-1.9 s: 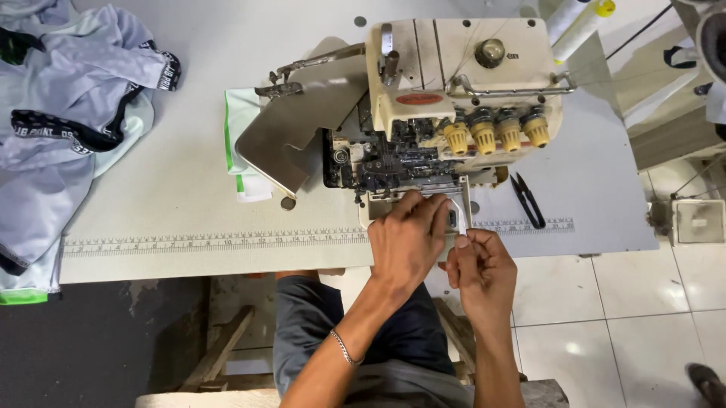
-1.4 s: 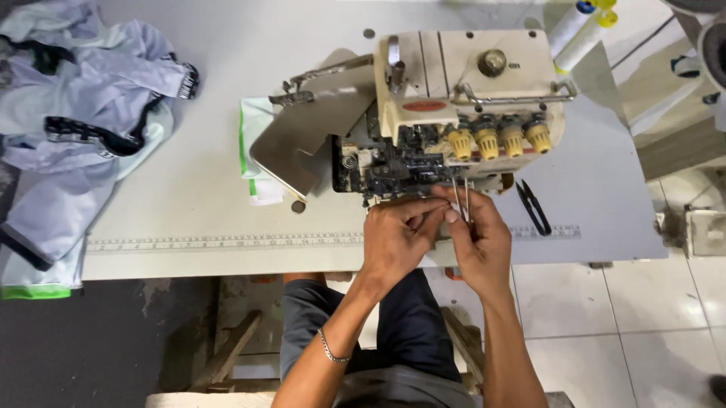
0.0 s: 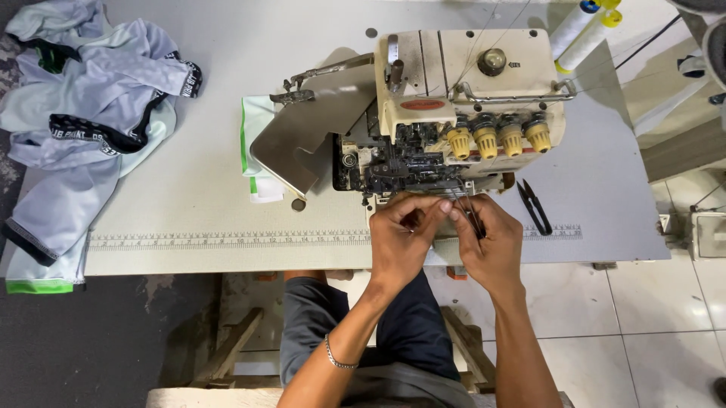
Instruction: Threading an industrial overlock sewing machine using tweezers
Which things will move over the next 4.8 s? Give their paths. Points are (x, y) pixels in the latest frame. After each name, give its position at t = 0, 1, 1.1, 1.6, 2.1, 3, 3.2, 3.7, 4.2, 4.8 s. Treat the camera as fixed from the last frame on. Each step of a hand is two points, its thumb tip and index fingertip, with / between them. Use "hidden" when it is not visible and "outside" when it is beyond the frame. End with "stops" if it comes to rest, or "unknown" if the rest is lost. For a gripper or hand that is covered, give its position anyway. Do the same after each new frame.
bent-tip metal tweezers: (473, 219) (441, 245) (440, 246) (441, 244) (469, 207) (466, 204) (464, 203) stops
left hand: (450, 204)/(446, 199) (434, 195)/(449, 197) (436, 198)/(446, 196) (439, 195)/(446, 193) (377, 214)/(384, 210) (353, 211)/(357, 217) stops
right hand: (455, 208)/(452, 209) (440, 244)/(436, 248) (437, 240)/(431, 246) (438, 240)/(437, 240) (467, 213)/(463, 218) (464, 212)/(460, 217) (465, 213)/(460, 218) (463, 212)/(460, 217) stops

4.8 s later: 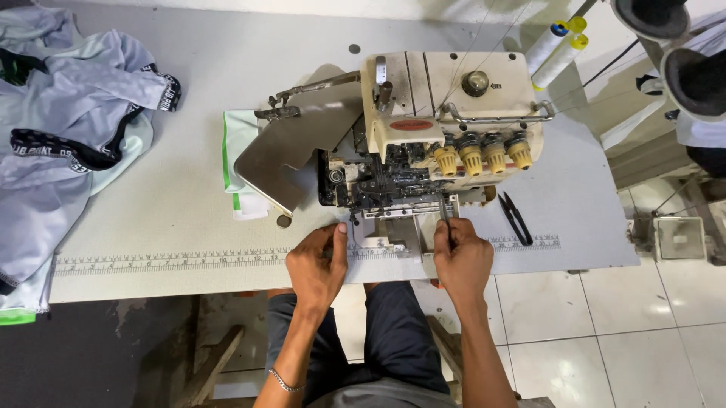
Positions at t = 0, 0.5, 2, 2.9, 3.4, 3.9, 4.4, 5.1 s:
bent-tip metal tweezers: (445, 216) (440, 224) (453, 225) (498, 215) (508, 193) (506, 183) (467, 271) (547, 167)
left hand: (340, 227)/(342, 232) (342, 227)/(343, 231) (414, 229)/(424, 220) (440, 206)/(440, 201) (446, 219)/(447, 215) (428, 220)/(436, 214) (469, 232)/(475, 221) (408, 290)/(396, 280)
right hand: (445, 225)/(444, 231) (439, 226)/(430, 236) (452, 232)/(446, 236) (467, 198)/(469, 198) (490, 164)/(503, 163) (480, 166)/(480, 171) (437, 269)/(436, 270) (540, 161)/(548, 167)

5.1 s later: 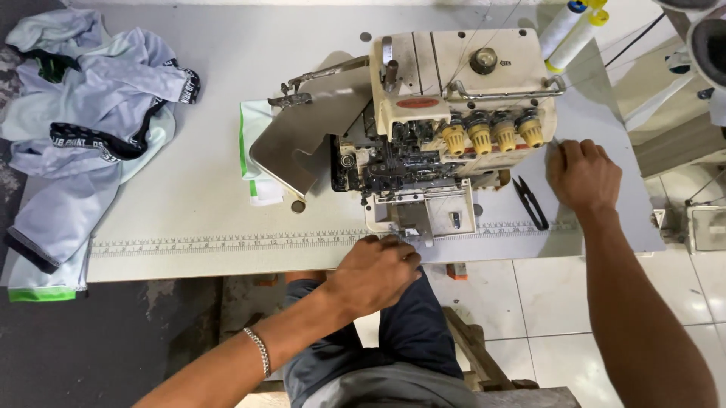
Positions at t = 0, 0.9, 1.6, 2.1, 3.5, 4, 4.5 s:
bent-tip metal tweezers: (564, 153) (569, 170) stops
left hand: (418, 275)/(407, 266) (154, 94)/(139, 86) (419, 199)/(424, 198) (451, 237)/(459, 224) (476, 187)/(487, 177) (457, 181)/(466, 167) (470, 183)/(483, 175)
right hand: (556, 148)/(565, 154) (606, 144)/(618, 132) unknown

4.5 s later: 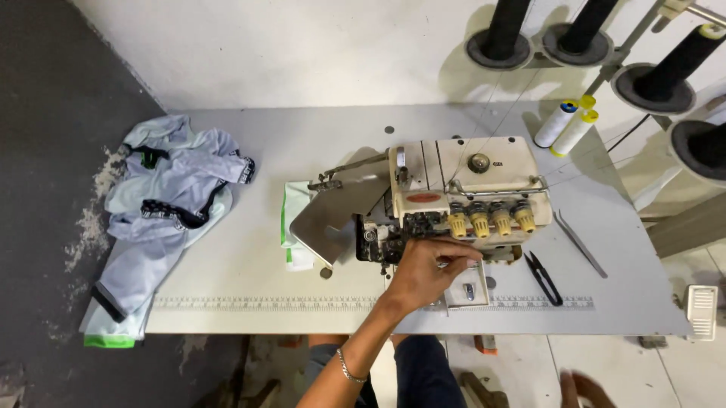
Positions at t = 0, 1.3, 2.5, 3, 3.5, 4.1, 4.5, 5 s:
bent-tip metal tweezers: (581, 245) (581, 245) (572, 236) (591, 244) (495, 283) (485, 281) stops
left hand: (471, 261)/(482, 254) (473, 288)/(484, 248) (468, 255)/(484, 239) (438, 245)/(482, 242) stops
right hand: (564, 372)/(565, 375) (483, 269)/(481, 267) (572, 253)/(581, 245) (607, 267)/(600, 249) (501, 296)/(492, 293) (494, 292)/(484, 288) stops

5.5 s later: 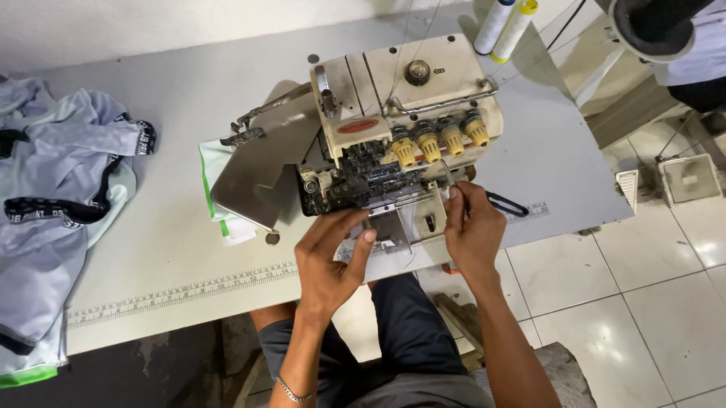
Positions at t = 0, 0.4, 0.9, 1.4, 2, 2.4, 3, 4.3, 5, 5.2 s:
bent-tip metal tweezers: (451, 185) (449, 184) (447, 183) (448, 181) (446, 180) (445, 181) (448, 180) (470, 185) (485, 199) (480, 198)
left hand: (370, 231)/(369, 210) (356, 213)/(346, 196) (350, 214)/(347, 197) (386, 211)/(380, 198) (377, 211)/(374, 207) (378, 210)/(375, 208) (379, 210)/(378, 204) (416, 202)/(421, 200) (391, 216)/(400, 211) (423, 216)/(419, 203)
right hand: (459, 190)/(454, 190) (456, 190)/(452, 191) (454, 191)/(449, 190) (454, 190)/(451, 187) (454, 189)/(450, 188) (453, 191)/(448, 190) (454, 190)/(449, 188) (435, 195)/(430, 198) (448, 204)/(446, 209) (445, 203)/(440, 208)

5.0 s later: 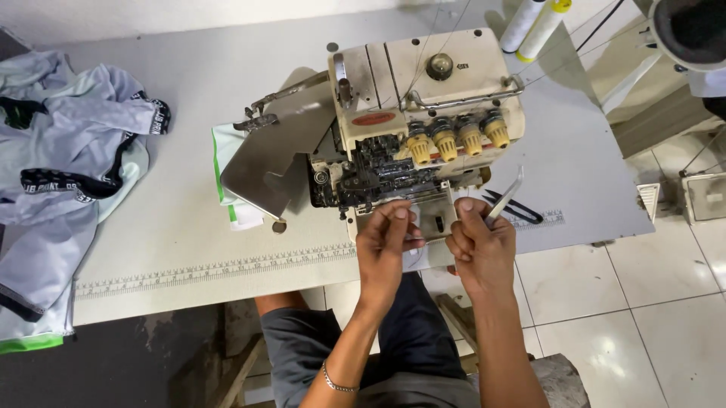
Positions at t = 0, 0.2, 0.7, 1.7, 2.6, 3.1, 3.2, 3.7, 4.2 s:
bent-tip metal tweezers: (501, 202) (496, 201) (496, 208) (448, 235) (462, 198) (465, 187) stops
thin sewing thread: (433, 202) (446, 205) (438, 186) (438, 183) hidden hidden hidden hidden hidden
left hand: (401, 212)/(411, 208) (435, 215)/(432, 201) (433, 186)/(438, 185) (437, 187)/(443, 180) (418, 204)/(415, 180) (386, 192)/(382, 183) stops
right hand: (462, 204)/(459, 209) (458, 203)/(453, 208) (489, 213)/(493, 206) (449, 229)/(442, 224) (467, 205)/(462, 199) (467, 198)/(465, 193) stops

